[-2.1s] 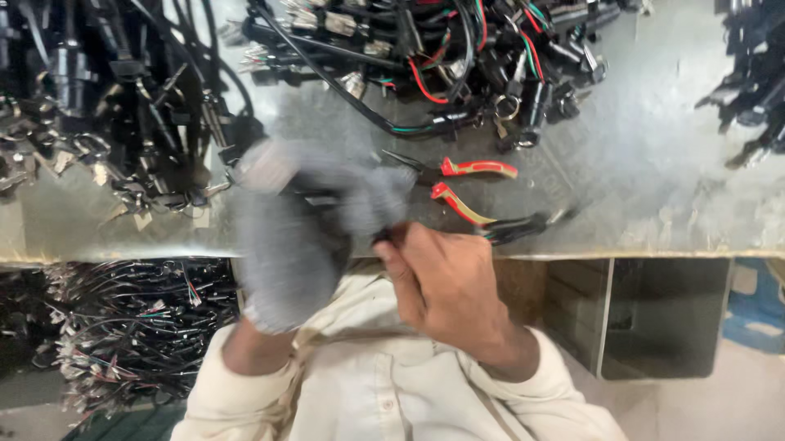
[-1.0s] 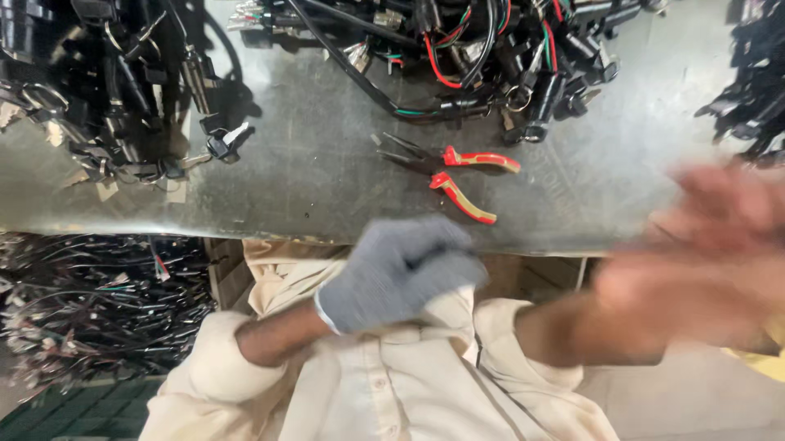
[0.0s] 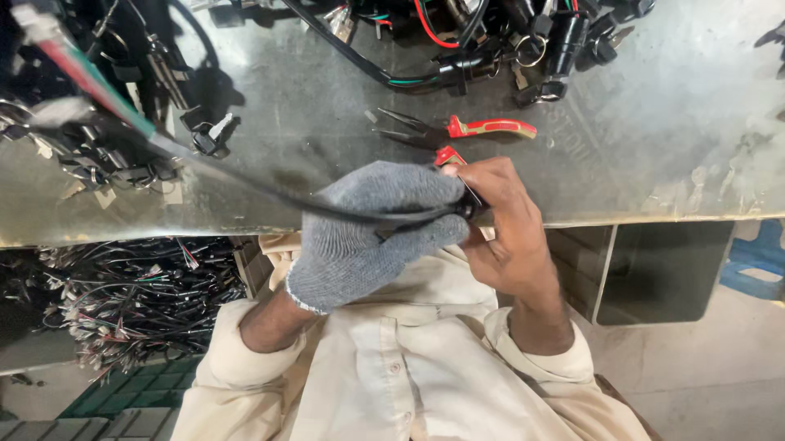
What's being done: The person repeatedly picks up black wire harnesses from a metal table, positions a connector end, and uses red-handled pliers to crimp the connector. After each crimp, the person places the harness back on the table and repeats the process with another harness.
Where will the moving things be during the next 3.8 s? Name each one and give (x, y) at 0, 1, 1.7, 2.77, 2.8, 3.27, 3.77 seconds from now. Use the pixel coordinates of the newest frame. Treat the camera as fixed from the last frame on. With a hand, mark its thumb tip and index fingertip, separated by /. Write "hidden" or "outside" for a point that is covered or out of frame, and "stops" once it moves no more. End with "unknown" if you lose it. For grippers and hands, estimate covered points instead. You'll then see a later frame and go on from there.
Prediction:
red-handled pliers: (451, 138) (451, 138) (451, 138) (457, 186) (454, 189) (455, 191) (461, 226)
black wire harness with key switch: (288, 200) (296, 188) (382, 82) (500, 136) (499, 135) (490, 124) (496, 130)
left hand: (450, 232)/(437, 184) (435, 250)/(452, 191) (435, 208)/(448, 165) (416, 242)/(420, 181) (414, 242)/(417, 181) (430, 252)/(406, 141) (402, 244)/(392, 191)
right hand: (443, 220)/(460, 173) (434, 228)/(411, 202) (457, 205)/(457, 153) (448, 186)/(445, 148) (445, 189)/(444, 151) (417, 186)/(441, 174) (439, 216)/(465, 204)

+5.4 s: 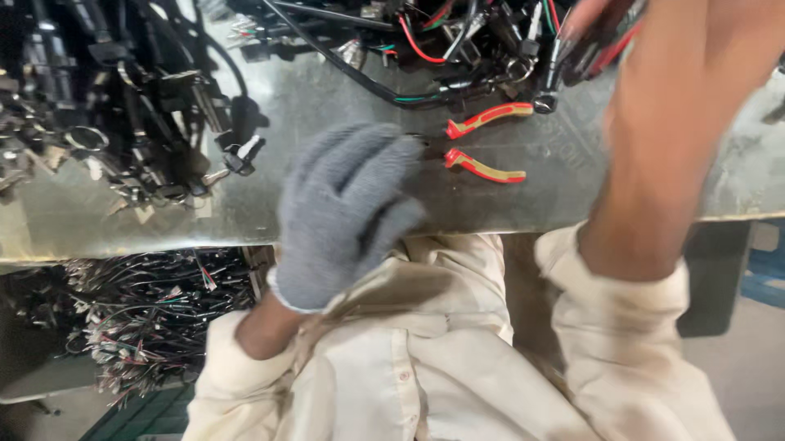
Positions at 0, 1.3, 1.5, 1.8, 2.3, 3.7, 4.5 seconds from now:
black wire harness with key switch: (601, 43) (539, 328) (549, 291) (602, 223) (327, 209) (414, 126) (391, 140)
left hand: (403, 210)/(384, 149) (542, 368)/(525, 280) (529, 339)/(513, 291) (473, 289)/(473, 303) (428, 233)/(409, 190) (454, 230)/(430, 163) (442, 227)/(447, 213)
right hand: outside (701, 381)/(659, 329) outside/(770, 365) (751, 181)/(721, 202) (470, 218)/(455, 172) (460, 227)/(444, 217) (449, 236)/(431, 197)

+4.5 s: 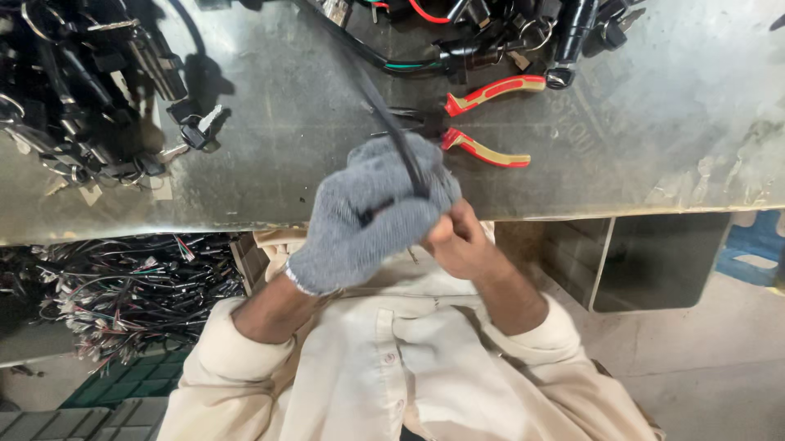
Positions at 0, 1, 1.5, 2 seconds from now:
red-handled pliers: (453, 123) (487, 187) (441, 200) (444, 210)
black wire harness with key switch: (380, 113) (498, 132) (509, 154) (476, 126)
left hand: (435, 218)/(440, 201) (400, 248)/(411, 207) (373, 283)/(374, 230) (416, 237)/(391, 164)
right hand: (440, 220)/(423, 175) (451, 189)/(434, 149) (390, 192)/(434, 178) (425, 199)/(439, 185)

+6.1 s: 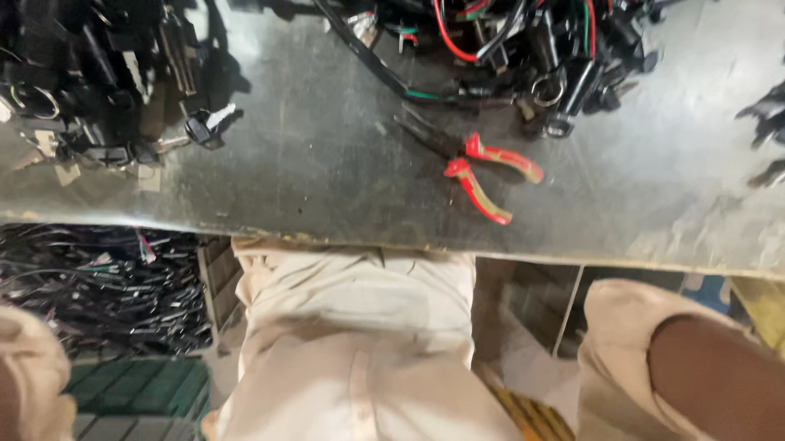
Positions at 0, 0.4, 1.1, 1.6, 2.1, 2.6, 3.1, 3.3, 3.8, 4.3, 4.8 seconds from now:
black wire harness with key switch: hidden hidden outside (660, 240) (371, 317) (436, 298) (539, 384) (518, 211) (329, 193) (363, 170) (351, 153)

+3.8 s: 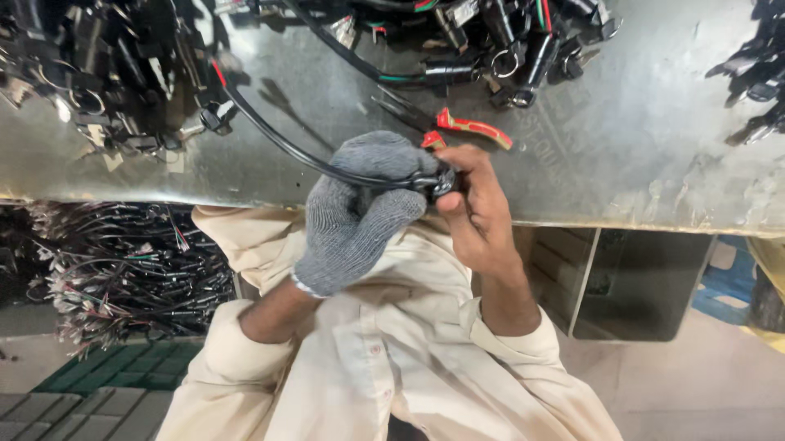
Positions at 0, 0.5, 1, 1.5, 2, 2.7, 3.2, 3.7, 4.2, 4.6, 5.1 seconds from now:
red-handled pliers: (439, 129) (439, 129) (439, 129) (439, 129) (439, 129) (463, 194) (438, 180) (443, 198) (453, 196) (487, 179) (487, 168)
black wire harness with key switch: (321, 167) (347, 144) (339, 131) (322, 196) (402, 84) (470, 117) (470, 126) (451, 124) (463, 111) (483, 122) (482, 118)
left hand: (415, 203)/(401, 168) (413, 215)/(376, 156) (414, 230)/(409, 186) (401, 257)/(416, 229) (408, 194)/(418, 142) (388, 192)/(419, 151) (377, 205)/(383, 121) (405, 220)/(379, 154) (410, 253)/(394, 148) (400, 245)/(410, 160) (395, 245)/(426, 162)
right hand: (445, 201)/(441, 160) (418, 209)/(427, 174) (426, 211)/(408, 195) (432, 260)/(394, 203) (427, 204)/(445, 156) (431, 192)/(442, 157) (400, 169)/(439, 168) (406, 169)/(443, 170) (440, 190)/(432, 171) (461, 128)/(497, 131) (467, 123)/(506, 123)

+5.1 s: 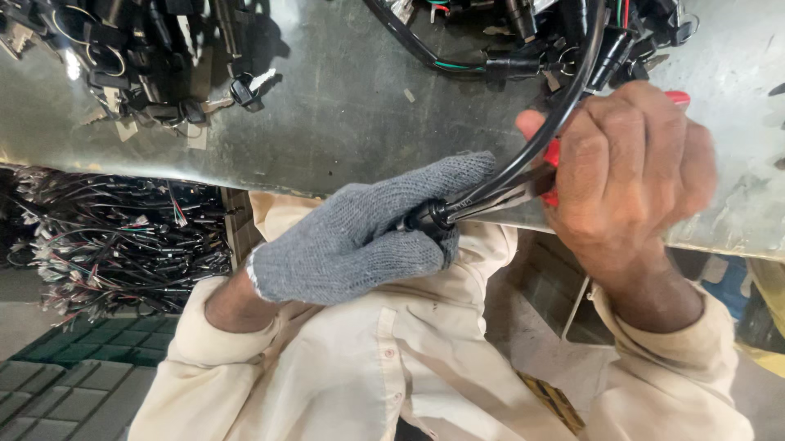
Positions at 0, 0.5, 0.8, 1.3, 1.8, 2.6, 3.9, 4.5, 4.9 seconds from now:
red-handled pliers: (549, 175) (539, 191) (501, 191) (493, 199) (482, 215) (479, 133) stops
black wire harness with key switch: (558, 120) (554, 122) (538, 108) (553, 128) (552, 126) (183, 96) hidden hidden hidden
black wire harness with key switch: hidden hidden hidden hidden hidden hidden (754, 83) (644, 175) (364, 200)
left hand: (444, 251)/(480, 162) (450, 242)/(470, 148) (458, 235)/(445, 142) (453, 230)/(461, 153) (434, 208)/(464, 155) (349, 150)/(298, 35) unknown
right hand: (531, 123)/(576, 127) (517, 157)/(563, 172) (486, 184)/(496, 164) (465, 184)/(486, 172) (453, 210)/(476, 181) (448, 145)/(489, 110) (752, 116)/(681, 127) (615, 199)/(571, 210) (415, 240)/(423, 214)

